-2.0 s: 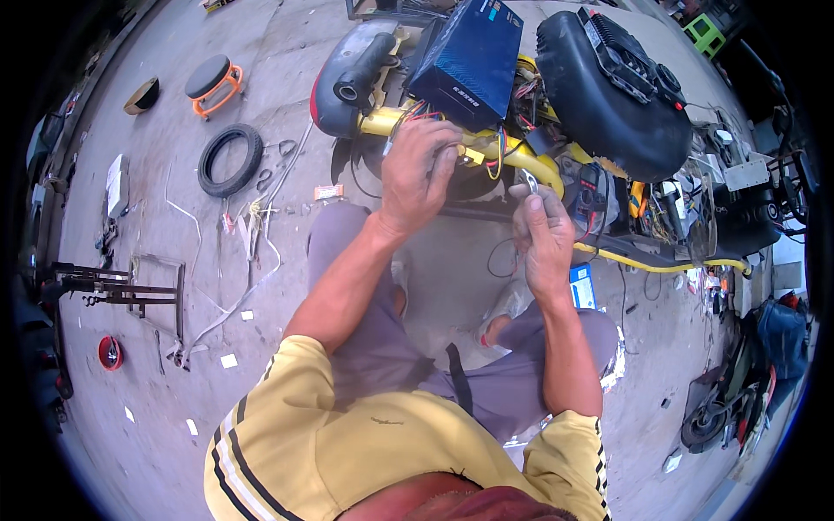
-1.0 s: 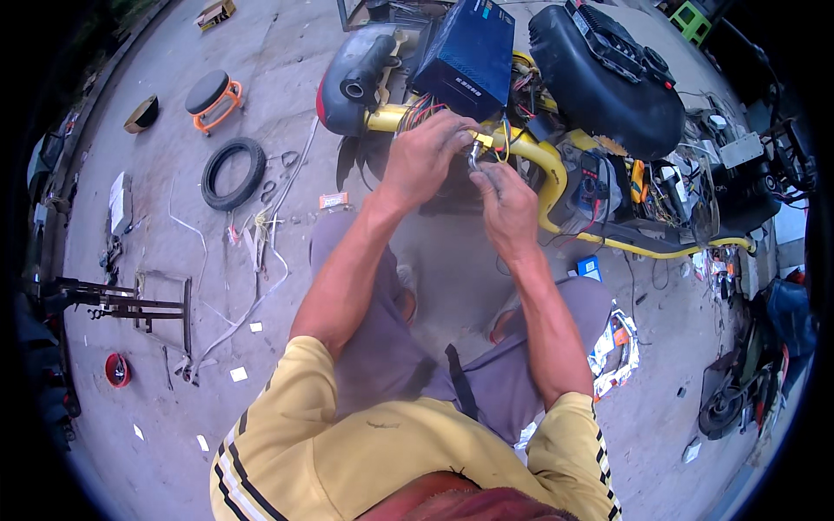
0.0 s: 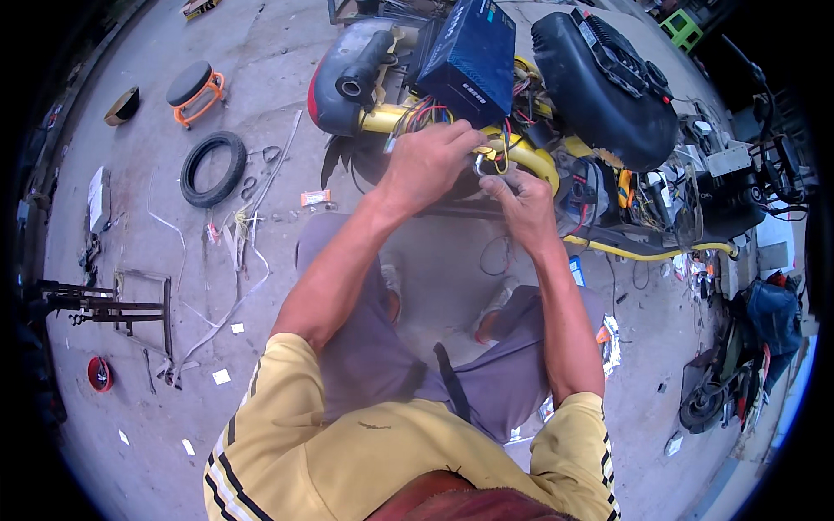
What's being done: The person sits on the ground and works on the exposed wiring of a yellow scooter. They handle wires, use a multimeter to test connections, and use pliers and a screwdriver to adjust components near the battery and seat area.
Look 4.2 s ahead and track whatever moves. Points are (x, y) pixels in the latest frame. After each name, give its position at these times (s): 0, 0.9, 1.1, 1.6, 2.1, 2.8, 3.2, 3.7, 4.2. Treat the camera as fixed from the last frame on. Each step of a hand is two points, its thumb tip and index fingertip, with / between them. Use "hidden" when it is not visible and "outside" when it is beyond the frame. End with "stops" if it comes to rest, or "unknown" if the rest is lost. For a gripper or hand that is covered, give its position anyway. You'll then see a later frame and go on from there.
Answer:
silver L-shaped socket wrench: (482, 168) (435, 171) (473, 192) (483, 194) (471, 184) stops
left hand: (468, 156)/(479, 140) (462, 160)/(478, 135) (465, 168)/(479, 136) (463, 162)/(473, 147) (449, 149)/(455, 145) (466, 158)/(472, 151) (419, 132)/(417, 142) (436, 145)/(440, 144) (461, 156)/(482, 137)
right hand: (485, 182)/(496, 185) (461, 183)/(455, 166) (463, 189)/(468, 176) (492, 207)/(470, 204) (480, 195)/(454, 196) (460, 197)/(446, 189) (464, 194)/(454, 189) (474, 188)/(453, 191) (474, 187)/(456, 192)

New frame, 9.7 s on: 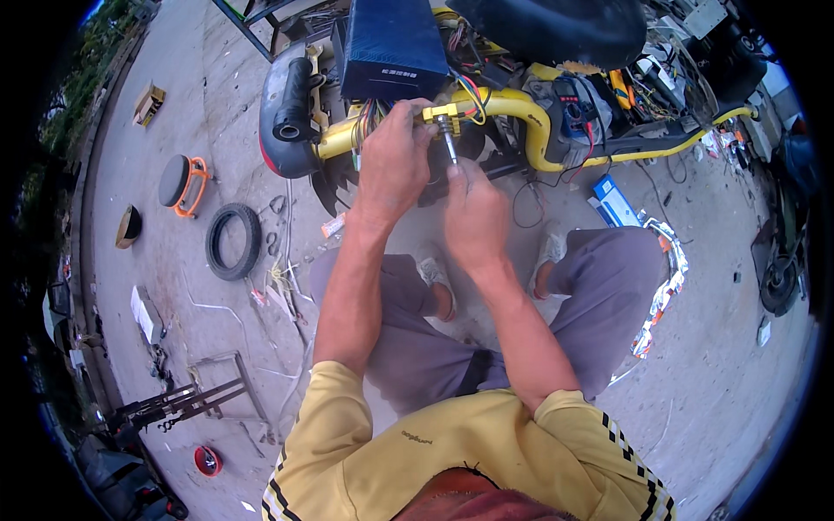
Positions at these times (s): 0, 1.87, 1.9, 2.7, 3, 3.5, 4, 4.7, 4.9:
silver L-shaped socket wrench: (452, 154) (475, 182) (487, 183) (635, 129) (688, 173) (678, 177) (677, 178) (688, 194) (690, 199)
left hand: (429, 129)/(425, 109) (421, 166)/(423, 150) (426, 182)/(433, 168) (532, 207)/(535, 205) (521, 225)/(518, 220) (483, 235)/(480, 236) (479, 230)/(478, 231) (507, 229)/(506, 231) (525, 232)/(524, 234)
right hand: (454, 169)/(453, 167) (475, 193)/(472, 205) (483, 195)/(481, 207) (657, 138)/(642, 131) (691, 176)/(687, 161) (691, 175)/(680, 157) (692, 175)/(683, 159) (705, 191)/(697, 176) (707, 192)/(698, 177)

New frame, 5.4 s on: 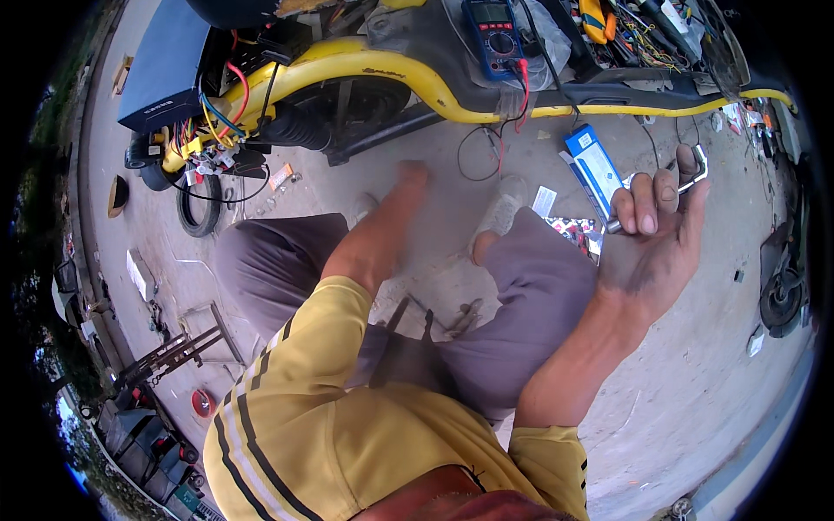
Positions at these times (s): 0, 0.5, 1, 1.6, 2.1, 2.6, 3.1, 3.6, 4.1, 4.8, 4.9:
silver L-shaped socket wrench: (670, 195) (591, 101) (336, 119) (308, 147) (216, 127) (209, 99) (224, 95) (237, 92) (239, 83) (229, 104) (221, 105)
yellow terminal block with wires: (205, 143) (205, 143) (205, 143) (241, 125) (223, 128) (219, 128) (223, 123) (224, 118) (218, 115) (214, 122) (212, 123)
left hand: (423, 179)/(419, 177) (430, 207)/(428, 210) (268, 182)/(217, 170) (282, 118)/(207, 95) (275, 126)/(196, 78) (269, 125)/(199, 73) (281, 119)/(212, 77) (281, 110)/(212, 77) (283, 112)/(203, 73) (271, 113)/(197, 78) (270, 114)/(196, 79)
right hand: (709, 188)/(681, 149) (617, 97)/(575, 73) (340, 128)/(330, 120) (305, 167)/(313, 133) (235, 128)/(201, 122) (228, 89)/(202, 94) (254, 92)/(205, 97) (265, 85)/(205, 92) (269, 80)/(215, 80) (255, 106)/(208, 111) (246, 106)/(207, 110)

